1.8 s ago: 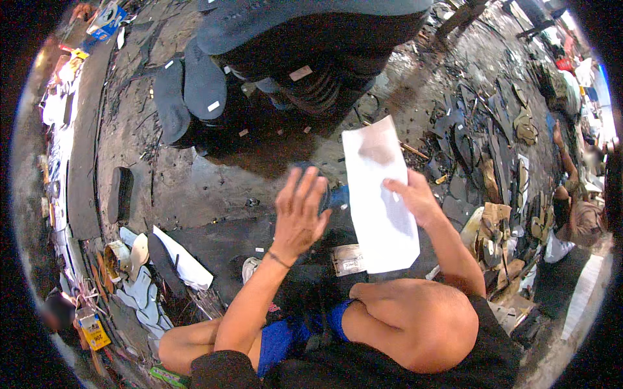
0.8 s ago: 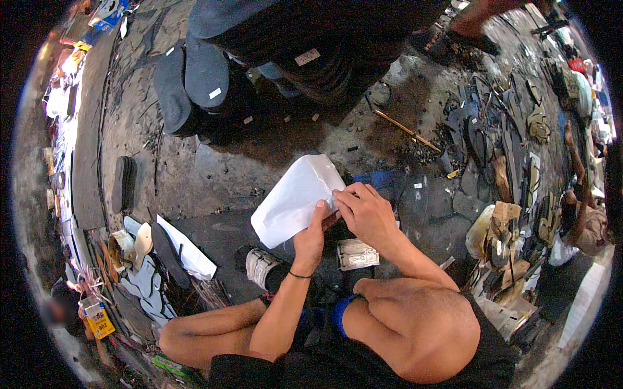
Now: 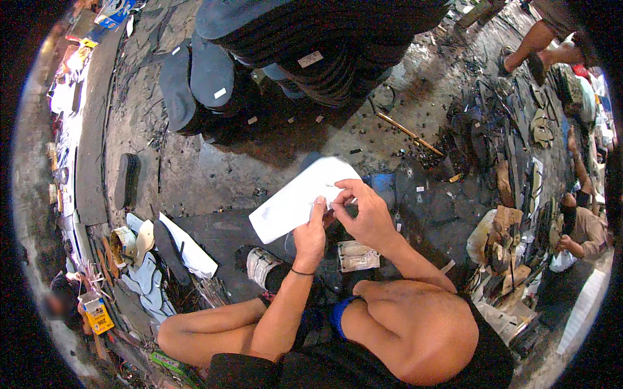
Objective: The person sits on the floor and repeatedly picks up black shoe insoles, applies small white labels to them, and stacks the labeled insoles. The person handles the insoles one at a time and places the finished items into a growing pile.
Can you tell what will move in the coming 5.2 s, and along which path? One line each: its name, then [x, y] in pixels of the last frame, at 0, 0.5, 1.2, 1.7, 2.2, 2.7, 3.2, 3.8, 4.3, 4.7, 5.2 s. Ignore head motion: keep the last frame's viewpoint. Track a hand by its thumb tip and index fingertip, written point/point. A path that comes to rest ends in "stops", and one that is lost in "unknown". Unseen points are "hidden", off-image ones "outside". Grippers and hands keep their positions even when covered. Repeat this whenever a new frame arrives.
white label sheet: [302, 198] [296, 195] [309, 195] [376, 226] [376, 226] [376, 226] [376, 226] [376, 226] [376, 187] [333, 226] [282, 204]
stack of black insoles: [312, 159] [312, 159] [312, 159] [314, 203] [307, 187] [249, 194] stops
left hand: [319, 198]/[322, 194] [318, 200]/[317, 194] [328, 200]/[326, 193] [322, 221]/[302, 213] [342, 197]/[306, 167] [343, 199]/[308, 168] [342, 202]/[311, 170] [344, 203]/[312, 171] [354, 241]/[349, 222] [309, 201]/[318, 187] [315, 197]/[315, 191]
right hand: [339, 203]/[341, 185] [337, 205]/[335, 180] [339, 208]/[337, 183] [340, 168]/[349, 150] [319, 158]/[324, 140] [322, 162]/[329, 143] [327, 164]/[335, 150] [330, 165]/[341, 159] [397, 211]/[398, 201] [352, 205]/[341, 195] [335, 221]/[339, 224]

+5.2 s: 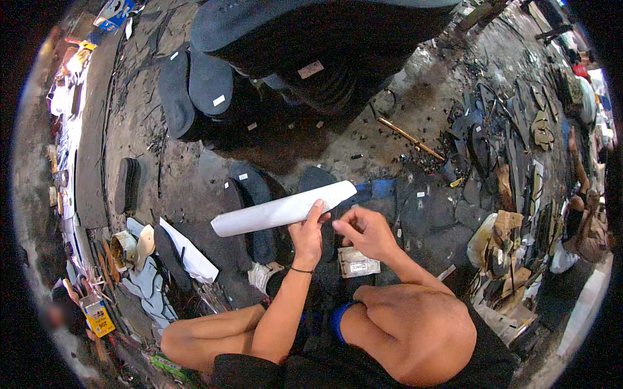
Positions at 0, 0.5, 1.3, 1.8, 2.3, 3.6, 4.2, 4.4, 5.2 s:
white label sheet: [282, 210] [288, 216] [294, 208] [292, 214] [298, 204] [460, 286] [460, 286] [460, 286] hidden
stack of black insoles: [248, 199] [248, 199] [248, 199] [248, 199] [248, 199] [243, 211] [280, 177] [261, 178] [265, 224]
left hand: [316, 203]/[315, 197] [316, 207]/[319, 200] [323, 207]/[321, 201] [317, 202]/[319, 200] [338, 206]/[334, 198] [243, 221]/[216, 205] [296, 189]/[252, 182] [279, 177]/[233, 185] [265, 213]/[246, 191]
right hand: [336, 227]/[339, 231] [338, 211]/[342, 199] [336, 211]/[334, 184] [340, 206]/[340, 181] [347, 212]/[344, 185] [333, 199]/[342, 185] [337, 199]/[347, 181] [348, 192]/[360, 175] [309, 245]/[304, 192]

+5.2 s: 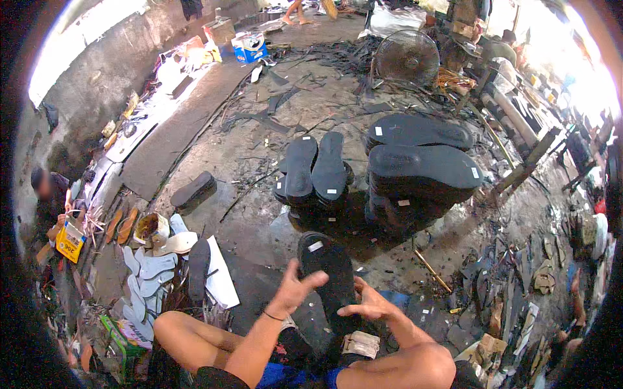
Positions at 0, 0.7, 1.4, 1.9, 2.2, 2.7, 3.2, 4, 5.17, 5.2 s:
stack of black insoles: [328, 277] [317, 166] stops
single black insole: [199, 269] [199, 269] [191, 217] [193, 187] [196, 182] hidden hidden hidden hidden hidden
small stack of black insoles: [194, 192] [194, 192] [194, 192] [194, 192] [197, 187] [243, 210] [352, 297] [347, 305] stops
black insole: hidden hidden hidden hidden hidden hidden hidden [298, 276] [301, 263] [294, 259]
left hand: [326, 274]/[312, 256] [291, 160]/[284, 169] [193, 217]/[193, 218] [189, 187]/[191, 203] [192, 183]/[193, 191] [240, 240]/[238, 227] [348, 312]/[337, 284] [334, 281]/[324, 255] [322, 281]/[314, 259] [312, 269]/[300, 248]
right hand: [337, 313]/[344, 280] [360, 292]/[363, 282] [385, 300]/[388, 294] [401, 317]/[405, 315] [410, 307]/[413, 304] [406, 285]/[403, 278] [374, 290]/[385, 279] [365, 281]/[373, 276] [414, 307]/[417, 309] [429, 315]/[431, 318]

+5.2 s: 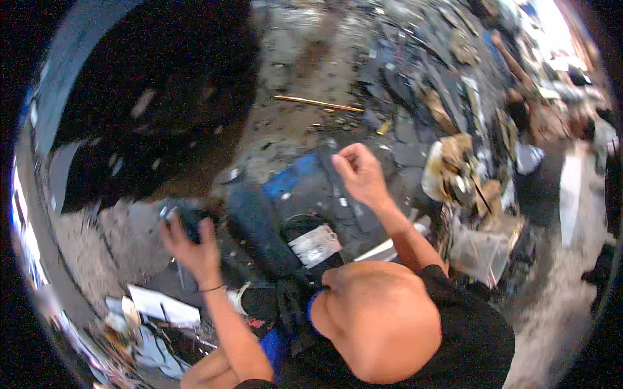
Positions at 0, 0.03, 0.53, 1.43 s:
white label sheet: [382, 251] [382, 251] [393, 225] [278, 221]
left hand: [216, 220]/[188, 210] [197, 221]/[169, 215] [285, 245]/[283, 242] [276, 230]/[270, 202]
right hand: [331, 159]/[337, 158] [357, 155]/[361, 156] [400, 203]/[404, 198] [284, 174]/[275, 164]

